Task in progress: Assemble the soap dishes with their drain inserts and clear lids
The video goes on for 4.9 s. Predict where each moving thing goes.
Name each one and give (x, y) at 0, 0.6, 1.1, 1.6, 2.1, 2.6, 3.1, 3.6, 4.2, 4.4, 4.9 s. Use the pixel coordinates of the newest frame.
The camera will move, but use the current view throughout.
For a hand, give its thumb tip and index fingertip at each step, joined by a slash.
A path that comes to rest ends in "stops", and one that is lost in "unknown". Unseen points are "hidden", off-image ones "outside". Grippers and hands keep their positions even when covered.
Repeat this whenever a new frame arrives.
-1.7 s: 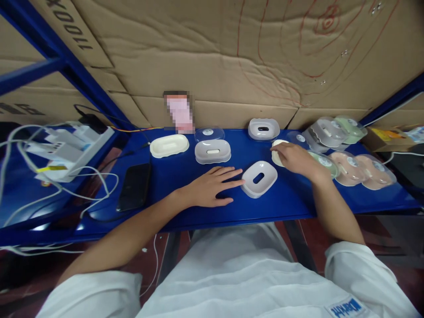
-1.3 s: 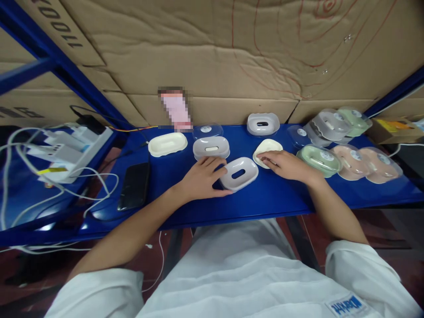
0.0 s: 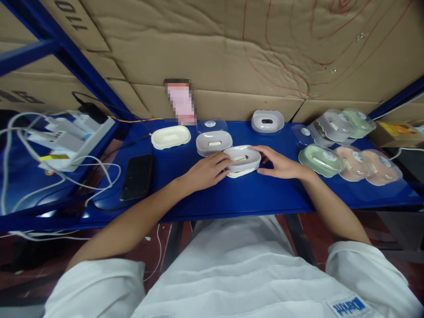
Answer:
clear lid with sticker: (211, 126) (211, 126) (211, 126) (211, 126) (211, 126) (226, 130) (250, 143) (238, 157) (234, 158) stops
gray slotted drain insert: (214, 142) (214, 142) (214, 142) (214, 142) (204, 145) stops
left hand: (229, 171)/(233, 166) (230, 176)/(234, 168) (229, 175)/(232, 169) (225, 163)/(228, 154) (217, 152)/(206, 151) (231, 178)/(228, 172) (227, 173)/(225, 171) (227, 173)/(232, 156) (226, 172)/(228, 158) stops
right hand: (257, 171)/(250, 148) (251, 173)/(246, 160) (248, 174)/(239, 166) (257, 154)/(250, 148) (243, 134)/(231, 131) (234, 143)/(229, 129) (256, 156)/(252, 144) (254, 165)/(246, 151) (243, 175)/(235, 154) stops

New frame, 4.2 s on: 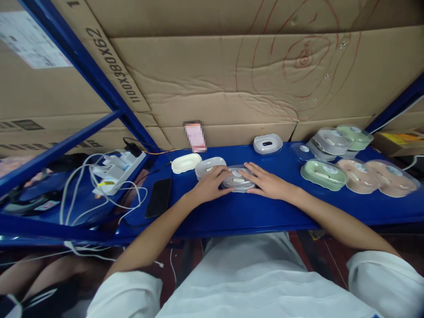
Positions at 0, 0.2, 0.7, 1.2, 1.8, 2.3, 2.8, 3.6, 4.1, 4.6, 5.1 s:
gray slotted drain insert: (238, 180) (238, 180) (238, 180) (238, 180) (237, 176) (243, 188) (249, 179) (300, 148) (291, 148) stops
clear lid with sticker: (238, 176) (237, 175) (238, 175) (238, 175) (238, 174) (244, 186) (249, 177) (300, 145) (291, 146) stops
gray slotted drain insert: (210, 167) (210, 167) (210, 167) (210, 167) (210, 167) (210, 167) (210, 167) (214, 168) (215, 168) stops
clear lid with sticker: (303, 151) (303, 151) (303, 151) (303, 151) (288, 154) (246, 166) (242, 165) stops
left hand: (232, 189)/(233, 176) (232, 189)/(233, 178) (232, 189)/(232, 176) (231, 187)/(231, 176) (230, 187)/(231, 176) (235, 199)/(237, 187) (235, 191)/(237, 175) (222, 179)/(226, 175) (223, 181)/(226, 173) (224, 183)/(231, 176) (223, 179)/(223, 172)
right hand: (248, 191)/(238, 172) (247, 189)/(237, 174) (249, 189)/(238, 173) (265, 157)/(264, 146) (273, 159)/(280, 152) (255, 172)/(244, 169) (254, 193)/(243, 174) (290, 150)/(300, 140) (281, 149)/(289, 141) (262, 160)/(260, 147) (264, 161)/(263, 151)

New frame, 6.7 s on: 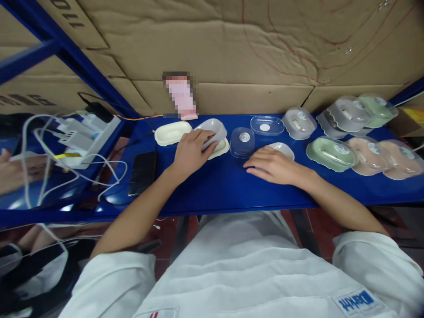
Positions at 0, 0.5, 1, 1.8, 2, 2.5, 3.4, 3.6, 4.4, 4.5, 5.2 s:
gray slotted drain insert: (209, 133) (232, 167) (232, 168) (238, 155) (235, 157) (234, 157) (237, 154) (236, 154) (228, 154) (226, 155) (217, 145)
cream soap dish base: (215, 148) (215, 148) (212, 144) (235, 169) (236, 169) (234, 169) (238, 166) (237, 166) hidden hidden hidden
clear lid with sticker: (242, 142) (242, 142) (242, 142) (242, 142) (242, 142) (242, 142) (242, 142) (242, 142) (252, 135) (252, 135) (256, 151)
gray slotted drain insert: (276, 155) (288, 149) stops
left hand: (216, 143)/(214, 136) (236, 185)/(239, 175) (213, 147)/(212, 142) (225, 171)/(229, 154) (227, 172)/(230, 165) (225, 172)/(227, 166) (225, 168)/(237, 158) (225, 168)/(235, 156) (224, 166)/(221, 159) (223, 165)/(219, 160) (218, 154)/(213, 149)
right hand: (249, 172)/(243, 169) (250, 171)/(250, 168) (242, 185)/(235, 176) (245, 174)/(240, 167) (244, 173)/(236, 169) (244, 163)/(238, 152) (260, 155)/(242, 141) (259, 156)/(241, 144) (252, 155)/(246, 140) (251, 155)/(247, 139) (254, 167)/(246, 148)

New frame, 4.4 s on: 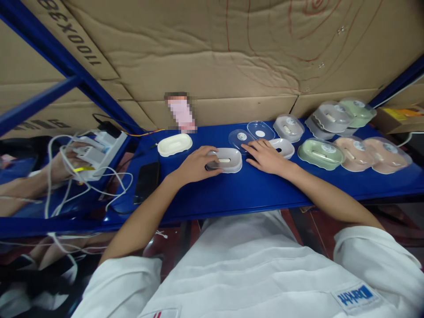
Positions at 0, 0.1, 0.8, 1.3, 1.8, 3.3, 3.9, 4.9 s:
gray slotted drain insert: (224, 160) (223, 160) (214, 152) (215, 152) (228, 160) (233, 166) (232, 165) (228, 155)
clear lid with sticker: (242, 140) (242, 141) (246, 154) (245, 152) (230, 156) (234, 162) (232, 161) (228, 152)
left hand: (221, 171)/(218, 165) (221, 170)/(217, 166) (215, 160)/(211, 156) (215, 161)/(212, 157) (225, 174)/(222, 144) (227, 181)/(231, 151) (226, 180)/(229, 152) (222, 170)/(220, 143)
right hand: (247, 159)/(241, 146) (247, 159)/(242, 145) (249, 170)/(241, 153) (243, 167)/(246, 153) (243, 171)/(237, 156) (239, 180)/(227, 162) (239, 180)/(227, 163) (260, 146)/(262, 137)

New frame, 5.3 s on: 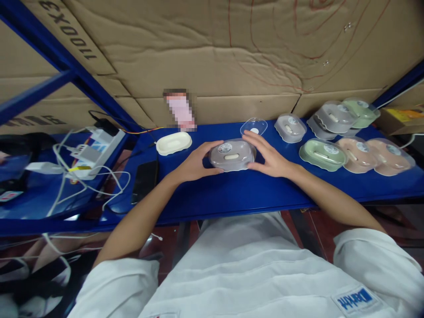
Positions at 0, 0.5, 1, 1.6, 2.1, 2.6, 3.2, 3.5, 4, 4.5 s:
gray slotted drain insert: (232, 157) (253, 131) (292, 118) stops
clear lid with sticker: (232, 153) (253, 125) (293, 115) stops
gray slotted drain insert: (258, 154) (238, 154) (238, 154) (237, 153) (242, 143) (228, 155) stops
cream soap dish base: (174, 143) (174, 143) (172, 144) (198, 146) (213, 152) (228, 166) (229, 167) hidden hidden hidden
left hand: (223, 172)/(223, 142) (221, 163)/(219, 133) (205, 153)/(198, 138) (217, 159)/(219, 146) (215, 162)/(219, 157) (223, 168)/(226, 156) (223, 169)/(226, 161) (222, 167)/(224, 158) stops
right hand: (246, 168)/(240, 137) (256, 148)/(258, 121) (281, 127)/(297, 112) (244, 171)/(237, 153) (250, 152)/(248, 147) (241, 166)/(233, 162) (246, 154)/(241, 141) (238, 171)/(229, 158) (240, 164)/(231, 157) (242, 164)/(233, 158)

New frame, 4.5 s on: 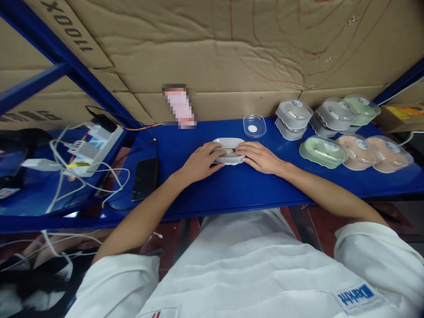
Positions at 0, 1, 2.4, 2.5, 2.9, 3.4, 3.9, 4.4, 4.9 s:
clear lid with sticker: (254, 125) (254, 125) (254, 125) (254, 125) (254, 125) (253, 130) (235, 140) (232, 148) (232, 151)
left hand: (223, 165)/(226, 154) (224, 164)/(226, 154) (225, 168)/(227, 154) (225, 168)/(229, 155) (224, 168)/(232, 157) (227, 170)/(233, 159) (224, 160)/(228, 140) (227, 169)/(233, 145) (225, 166)/(231, 146)
right hand: (243, 161)/(234, 155) (243, 161)/(234, 156) (240, 168)/(233, 159) (240, 168)/(233, 159) (246, 152)/(237, 144) (255, 138)/(255, 139) (259, 135)/(257, 140) (253, 139)/(247, 140) (248, 146)/(242, 138)

